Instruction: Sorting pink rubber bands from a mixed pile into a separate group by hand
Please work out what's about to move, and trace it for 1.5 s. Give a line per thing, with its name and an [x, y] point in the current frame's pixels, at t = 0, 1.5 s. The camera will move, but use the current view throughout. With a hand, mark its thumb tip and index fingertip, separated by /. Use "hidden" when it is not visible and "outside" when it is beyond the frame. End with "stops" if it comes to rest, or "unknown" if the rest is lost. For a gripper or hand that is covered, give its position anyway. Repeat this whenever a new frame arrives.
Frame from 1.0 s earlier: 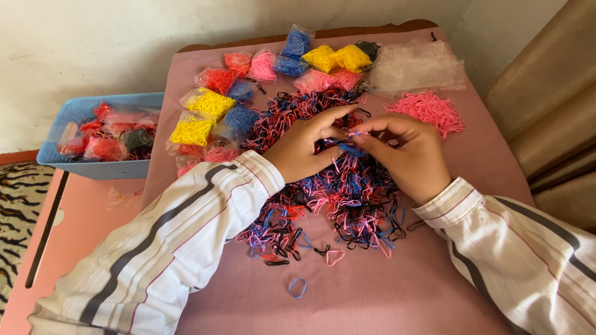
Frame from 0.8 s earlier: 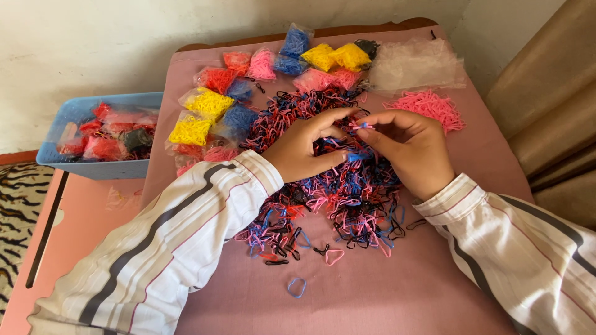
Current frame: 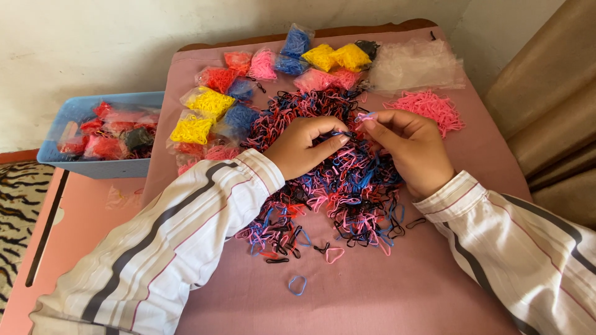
left hand: [344, 135]/[350, 138] [322, 137]/[311, 156]
right hand: [368, 123]/[365, 119] [395, 126]/[377, 111]

